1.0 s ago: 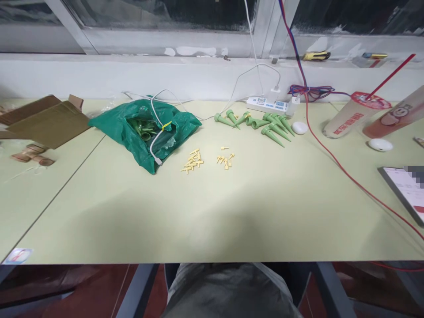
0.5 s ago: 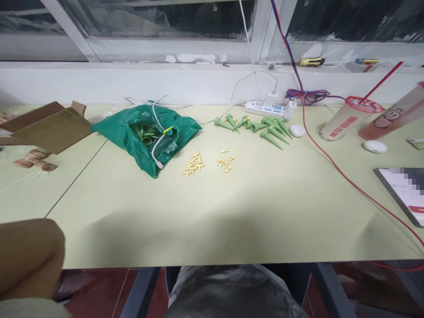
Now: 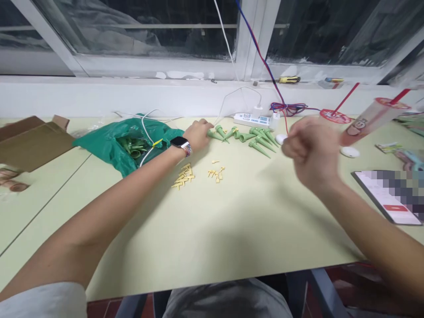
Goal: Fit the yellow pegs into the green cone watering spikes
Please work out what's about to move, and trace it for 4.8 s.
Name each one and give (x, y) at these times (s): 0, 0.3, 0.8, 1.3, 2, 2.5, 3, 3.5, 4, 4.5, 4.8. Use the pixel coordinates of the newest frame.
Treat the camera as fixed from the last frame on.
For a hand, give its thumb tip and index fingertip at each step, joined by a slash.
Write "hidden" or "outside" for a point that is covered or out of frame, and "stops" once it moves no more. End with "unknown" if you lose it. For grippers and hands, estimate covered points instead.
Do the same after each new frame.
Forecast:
green cone watering spike: (217, 136) (218, 140) (247, 164) (247, 175) (253, 157) (253, 151) stops
yellow cross-shaped valve peg: hidden hidden (253, 167) hidden hidden (255, 167) (252, 178) (249, 190) (245, 203) (245, 195) (240, 195)
left hand: (207, 135)/(214, 128) (206, 137)/(210, 135) (249, 169)/(248, 170) (250, 178)/(251, 176) (246, 155)/(247, 158) (253, 178)/(253, 166) (245, 193)/(234, 209) (244, 194)/(234, 206) (243, 201)/(236, 200) (244, 196)/(240, 203) (244, 187)/(229, 203)

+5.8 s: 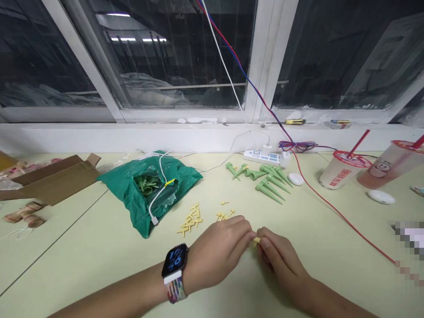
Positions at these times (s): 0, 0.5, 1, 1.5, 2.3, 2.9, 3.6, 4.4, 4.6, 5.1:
yellow cross-shaped valve peg: (256, 239) (251, 237) (249, 230) (260, 240) (251, 248) (244, 256) (201, 207) hidden hidden hidden
small yellow screw peg: hidden hidden (254, 232) (265, 240) (253, 247) (252, 256) (242, 245) (249, 240) (246, 234) (236, 215)
left hand: (253, 233)/(248, 249) (247, 238)/(237, 247) (252, 235)/(246, 233) (259, 245)/(246, 253) (245, 254)/(248, 256) (243, 262)/(245, 261) (199, 205)/(199, 204) (197, 203)/(200, 199) (203, 211)/(206, 206) (199, 220)/(206, 213)
right hand: (262, 237)/(269, 259) (253, 230)/(258, 256) (255, 228)/(257, 249) (260, 235)/(264, 256) (253, 247)/(259, 261) (250, 255)/(255, 269) (248, 249)/(239, 246) (255, 241)/(245, 237) (252, 237)/(244, 232) (243, 221)/(237, 217)

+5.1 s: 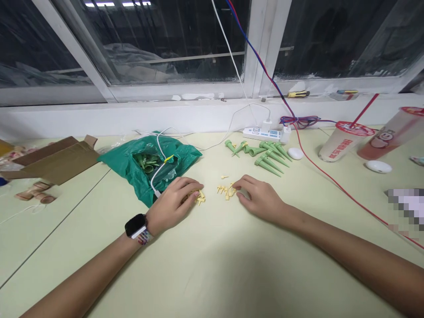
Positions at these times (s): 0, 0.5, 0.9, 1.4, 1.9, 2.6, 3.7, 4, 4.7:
green cone watering spike: (239, 148) (239, 148) (238, 149) (235, 147) (235, 138) (232, 140) hidden hidden hidden
yellow cross-shaped valve peg: hidden hidden hidden hidden (247, 132) (242, 137) (305, 80) (299, 99) (260, 140)
left hand: (198, 193)/(205, 187) (205, 203)/(211, 198) (203, 202)/(208, 201) (210, 179)/(212, 171) (247, 139)/(248, 123) (233, 135)/(239, 124) (280, 145)/(272, 142) (282, 124)/(275, 112) (275, 125)/(253, 149)
right hand: (241, 192)/(234, 190) (245, 153)/(241, 150) (246, 147)/(243, 145) (244, 147)/(239, 145) (245, 140)/(247, 133) (245, 138)/(251, 147) (308, 78)/(303, 99) (307, 73)/(311, 121) (270, 120)/(266, 155)

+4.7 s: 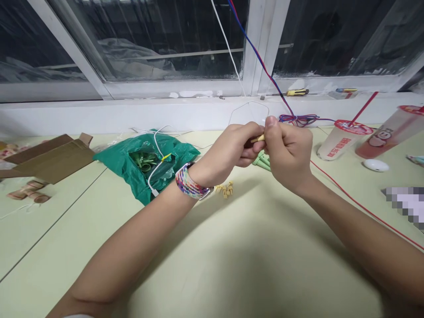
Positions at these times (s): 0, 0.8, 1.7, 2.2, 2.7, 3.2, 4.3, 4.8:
yellow cross-shaped valve peg: (258, 139) (264, 131) (260, 140) (260, 144) (259, 143) (258, 143) (254, 139) (242, 134)
left hand: (273, 123)/(251, 148) (267, 134)/(258, 142) (253, 144)/(254, 142) (261, 138)/(253, 147) (263, 142)/(251, 151) (269, 136)/(254, 158) (267, 132)/(249, 140) (252, 124)/(247, 125)
right hand: (268, 117)/(264, 154) (265, 103)/(282, 136) (252, 126)/(275, 139) (249, 131)/(270, 145) (246, 134)/(266, 147) (261, 124)/(276, 151) (247, 121)/(265, 146) (249, 129)/(253, 143)

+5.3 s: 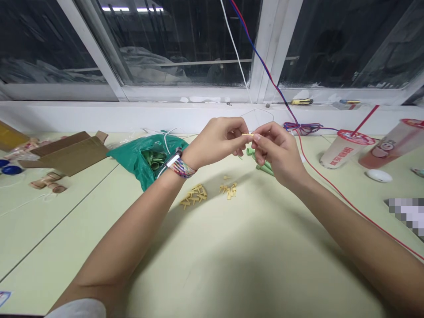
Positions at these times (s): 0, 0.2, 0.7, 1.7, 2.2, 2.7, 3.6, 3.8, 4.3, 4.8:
green cone watering spike: hidden hidden hidden (235, 150) (235, 150) (235, 158) (226, 156) (225, 152) (231, 155) (200, 137)
yellow cross-shaped valve peg: (248, 136) (251, 139) (251, 138) (191, 179) (194, 185) hidden hidden hidden hidden hidden
small yellow screw peg: (253, 136) (254, 139) (257, 138) (228, 179) stops
yellow cross-shaped valve peg: hidden hidden hidden (239, 148) (239, 148) (239, 155) (232, 159) (233, 155) (240, 158) (278, 120)
left hand: (259, 140)/(249, 144) (256, 139)/(249, 147) (260, 138)/(248, 149) (193, 184)/(188, 187) (191, 189)/(186, 187) (185, 182)/(192, 180) (233, 157)/(230, 144) (232, 156)/(234, 143) (228, 159)/(229, 158) (210, 134)/(197, 122)
right hand: (252, 135)/(258, 139) (251, 142)/(259, 140) (251, 139)/(261, 139) (230, 183)/(229, 184) (235, 167)/(236, 160) (249, 165)/(240, 164) (234, 148)/(237, 154) (227, 157)/(234, 158) (238, 155)/(241, 157) (277, 120)/(284, 124)

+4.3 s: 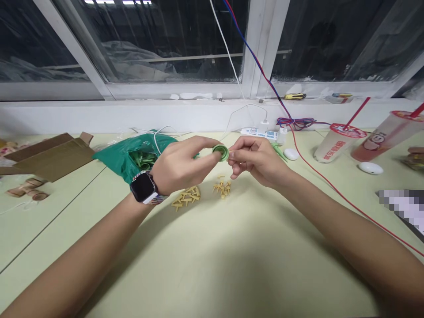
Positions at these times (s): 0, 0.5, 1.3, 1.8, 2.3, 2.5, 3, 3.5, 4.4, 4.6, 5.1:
green cone watering spike: (221, 154) (188, 136) (244, 157) hidden hidden hidden hidden hidden hidden hidden hidden
yellow cross-shaped valve peg: (229, 156) (269, 115) (257, 126) (259, 120) (255, 127) (258, 127) (243, 140) (254, 155) (252, 148) (258, 149) (250, 151)
left hand: (219, 158)/(220, 157) (199, 133)/(186, 120) (247, 153)/(240, 151) (247, 137)/(241, 135) (259, 141)/(263, 136) (255, 139)/(258, 124) (249, 145)/(239, 152) (272, 142)/(244, 168) (256, 144)/(239, 152) (257, 145)/(238, 156) (254, 143)/(246, 158)
right hand: (227, 154)/(232, 155) (269, 116)/(276, 120) (255, 124)/(261, 126) (261, 120)/(263, 121) (256, 123)/(260, 125) (254, 122)/(262, 121) (242, 124)/(244, 153) (253, 135)/(252, 159) (259, 125)/(261, 155) (254, 133)/(265, 157) (246, 126)/(251, 159)

